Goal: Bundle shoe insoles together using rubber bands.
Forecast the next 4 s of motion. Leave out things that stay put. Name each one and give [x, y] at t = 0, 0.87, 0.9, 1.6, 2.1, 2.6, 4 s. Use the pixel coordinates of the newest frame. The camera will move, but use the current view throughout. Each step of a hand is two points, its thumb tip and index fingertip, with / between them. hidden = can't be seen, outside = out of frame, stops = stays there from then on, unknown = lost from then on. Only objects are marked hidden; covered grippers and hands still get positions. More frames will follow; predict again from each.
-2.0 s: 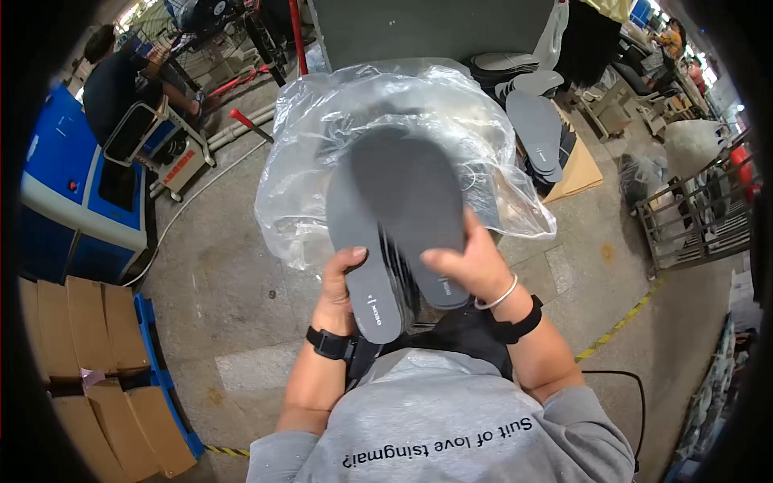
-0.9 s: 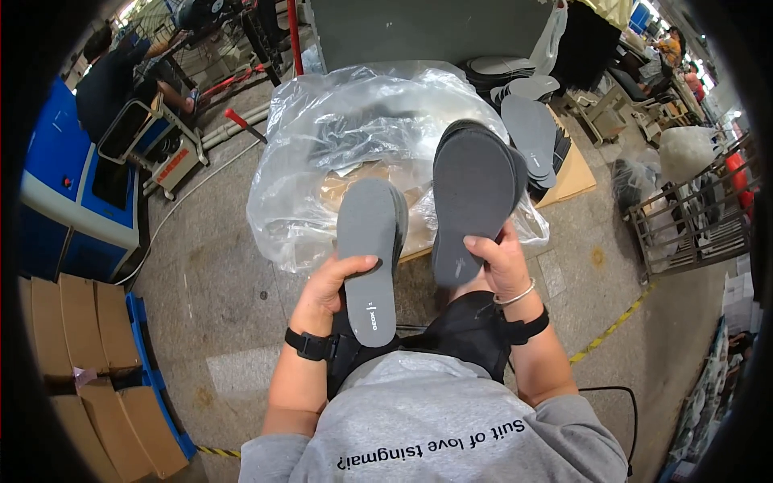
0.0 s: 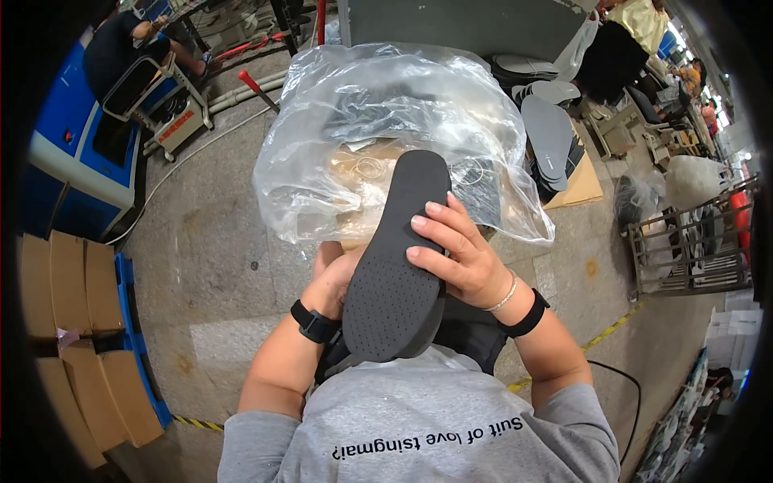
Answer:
dark grey insole stack: [396, 260] [391, 240] [393, 242] [367, 222] [345, 224] [340, 224] [406, 264]
left hand: [374, 241]/[397, 239] [372, 254]/[399, 230] [376, 260]/[398, 229] [361, 281]/[390, 239] [283, 245]/[332, 209] [276, 234]/[329, 200] [384, 294]/[410, 252]
right hand: [431, 260]/[411, 253] [401, 276]/[436, 196] [405, 271]/[434, 198] [391, 267]/[438, 186] [457, 184]/[464, 173] [455, 198]/[458, 198] [493, 184]/[489, 146]

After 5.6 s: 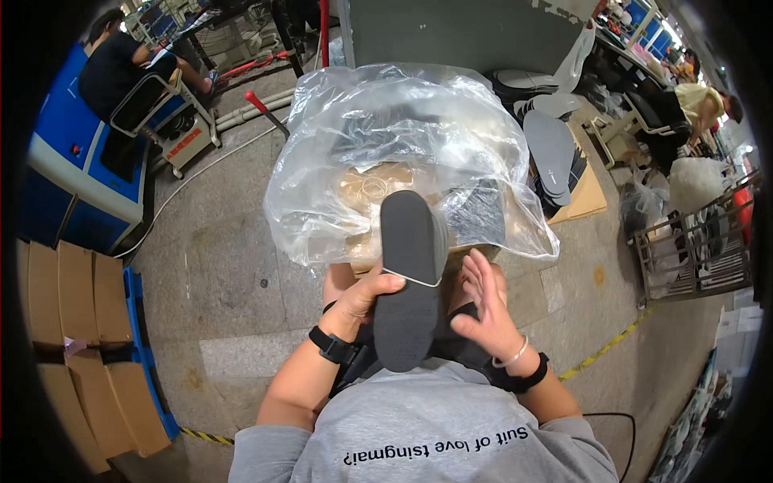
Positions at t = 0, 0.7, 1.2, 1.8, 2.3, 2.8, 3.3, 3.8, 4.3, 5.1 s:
dark grey insole stack: [408, 278] [422, 219] [437, 194] [390, 186] [353, 184] stops
white rubber band: [411, 279] [418, 204] [437, 184] [387, 199] [387, 194] [387, 194] hidden hidden hidden hidden
large clear plastic bag: [399, 151] [393, 146] [371, 128] [379, 97] [365, 85] [379, 85] [416, 102] [399, 123] stops
banded grey and black insole bundle: hidden hidden [352, 135] [352, 135] [376, 121] [392, 102] [406, 142] [420, 212] [440, 243] [439, 245]
left hand: [407, 283]/[413, 252] [340, 207]/[323, 209] [257, 134]/[271, 122] [209, 84]/[268, 62] [238, 97]/[267, 76] [269, 94]/[274, 79] [313, 112]/[297, 103] [380, 225]/[389, 188] [395, 245]/[399, 220] [385, 258]/[400, 237]
right hand: [447, 323]/[467, 259] [438, 211]/[426, 198] [463, 187]/[444, 173] [399, 213]/[370, 153] [396, 158]/[376, 114] [426, 137]/[394, 101] [463, 202]/[406, 149] [429, 245]/[388, 250] [435, 296]/[441, 235] [457, 287]/[448, 243]

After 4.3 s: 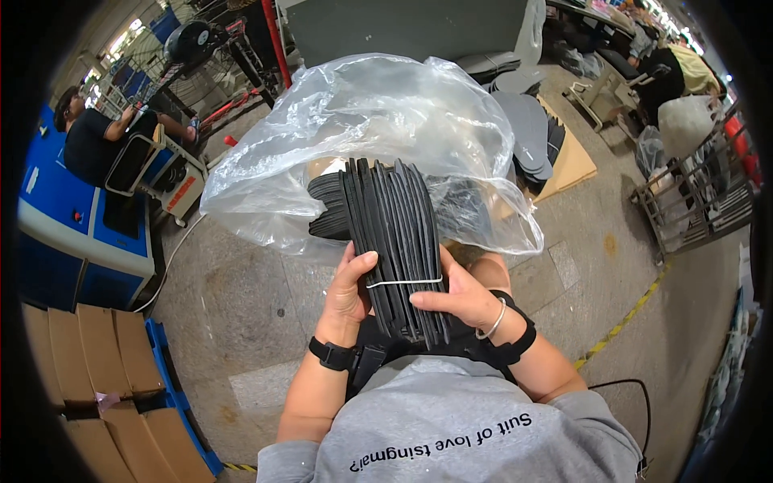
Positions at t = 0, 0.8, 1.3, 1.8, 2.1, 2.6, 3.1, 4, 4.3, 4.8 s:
dark grey insole stack: [330, 205] [330, 205] [330, 205] [330, 205] [330, 205] [330, 205] [330, 205] [330, 205] [357, 202] [355, 208]
banded grey and black insole bundle: [396, 248] [392, 249] [397, 251] [395, 248] [394, 250] [392, 249] [396, 251] [329, 263] [274, 262] [237, 229]
left hand: [374, 256]/[378, 231] [367, 269]/[381, 247] [390, 261]/[386, 233] [402, 247]/[392, 228] [402, 250]/[390, 231] [393, 254]/[391, 233] [384, 265]/[390, 242] [305, 278]/[329, 248] [253, 287]/[274, 248] [223, 263]/[240, 231]
right hand: [418, 297]/[420, 238] [438, 284]/[427, 243] [445, 278]/[431, 246] [455, 265]/[432, 255] [450, 268]/[432, 253] [454, 270]/[434, 252] [448, 281]/[429, 258] [411, 259]/[402, 245] [387, 234]/[370, 200] [387, 232]/[358, 186]

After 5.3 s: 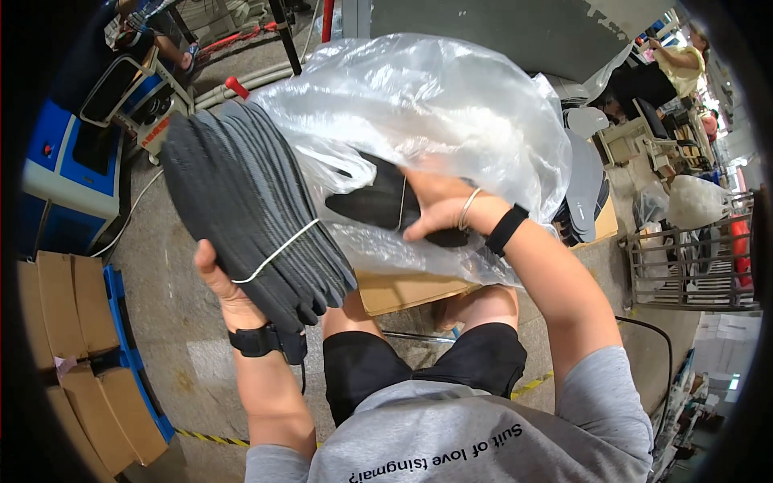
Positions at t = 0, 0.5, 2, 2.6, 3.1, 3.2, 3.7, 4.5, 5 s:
dark grey insole stack: [389, 199] [404, 137] [404, 137] [404, 137] [409, 124] [402, 138] [332, 230] [282, 305] [282, 305]
white rubber band: [402, 203] [383, 119] [383, 119] [383, 119] [403, 126] hidden hidden hidden hidden
large clear plastic bag: [411, 139] [424, 136] [492, 119] [456, 97] [416, 89] [394, 73] hidden [355, 457] [355, 457]
banded grey and black insole bundle: [256, 211] [248, 198] [256, 208] [260, 216] [191, 220] [129, 216] [93, 402] [213, 390] [240, 345]
banded black insole bundle: [505, 230] [505, 230] [505, 230] [505, 230] [505, 230] [505, 230] [505, 230] [497, 206] [529, 192]
left hand: [206, 245]/[242, 195] [176, 237]/[216, 180] [172, 229]/[217, 164] [185, 237]/[227, 172] [120, 268]/[154, 192] [62, 276]/[91, 201] [90, 442]/[82, 397] [194, 396]/[202, 381] [204, 363]/[222, 325]
right hand: [413, 232]/[394, 166] [475, 147]/[472, 121] [531, 181]/[543, 144] [535, 154]/[548, 142] [532, 73]/[523, 71] [535, 19]/[520, 20] [57, 158]/[64, 161] [459, 237]/[499, 187] [547, 192]/[527, 182]

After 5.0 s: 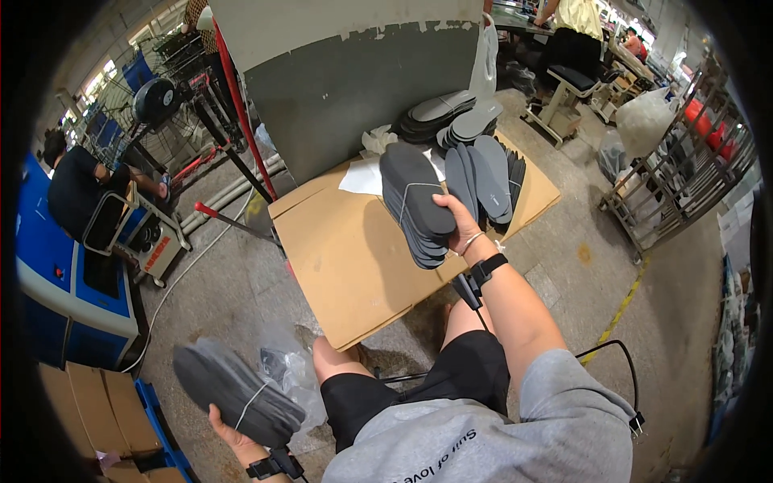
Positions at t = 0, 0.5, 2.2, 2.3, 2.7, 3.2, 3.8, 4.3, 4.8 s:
banded grey and black insole bundle: [239, 392] [303, 268] [348, 315] [346, 315] [376, 315] [378, 318] [375, 316] [367, 313] [357, 306]
banded black insole bundle: [417, 205] [430, 184] [346, 194] stops
left hand: [211, 405]/[224, 380] [281, 263]/[297, 254] [318, 310]/[341, 300] [320, 312]/[342, 300] [373, 339]/[364, 301] [370, 323]/[360, 294] [355, 325]/[357, 302] [364, 325]/[351, 300] [369, 321]/[352, 301]
right hand: [435, 198]/[422, 199] [465, 180]/[445, 179] [425, 337]/[402, 306] [427, 342]/[402, 308] [388, 329]/[400, 262] [388, 330]/[393, 270] [406, 307]/[398, 277] [392, 325]/[409, 261] [387, 333]/[394, 270]

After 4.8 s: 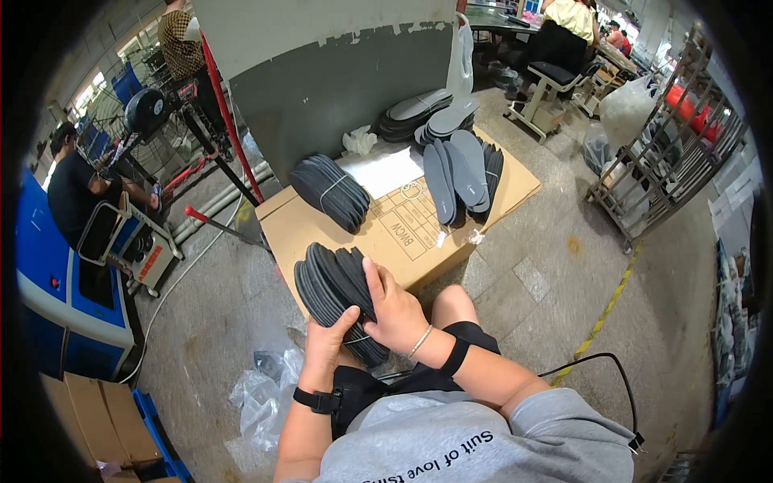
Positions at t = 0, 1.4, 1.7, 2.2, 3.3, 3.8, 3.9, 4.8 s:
banded grey and black insole bundle: [341, 296] [424, 230] [425, 226] [421, 230] stops
left hand: [353, 309]/[337, 292] [317, 265]/[319, 260] [322, 266]/[320, 261] [308, 289]/[300, 286] [344, 354]/[339, 356] stops
right hand: [371, 321]/[374, 258] [434, 227]/[450, 203] [435, 228]/[449, 199] [444, 239]/[453, 222] [453, 297]/[451, 290] [449, 294]/[449, 289] stops

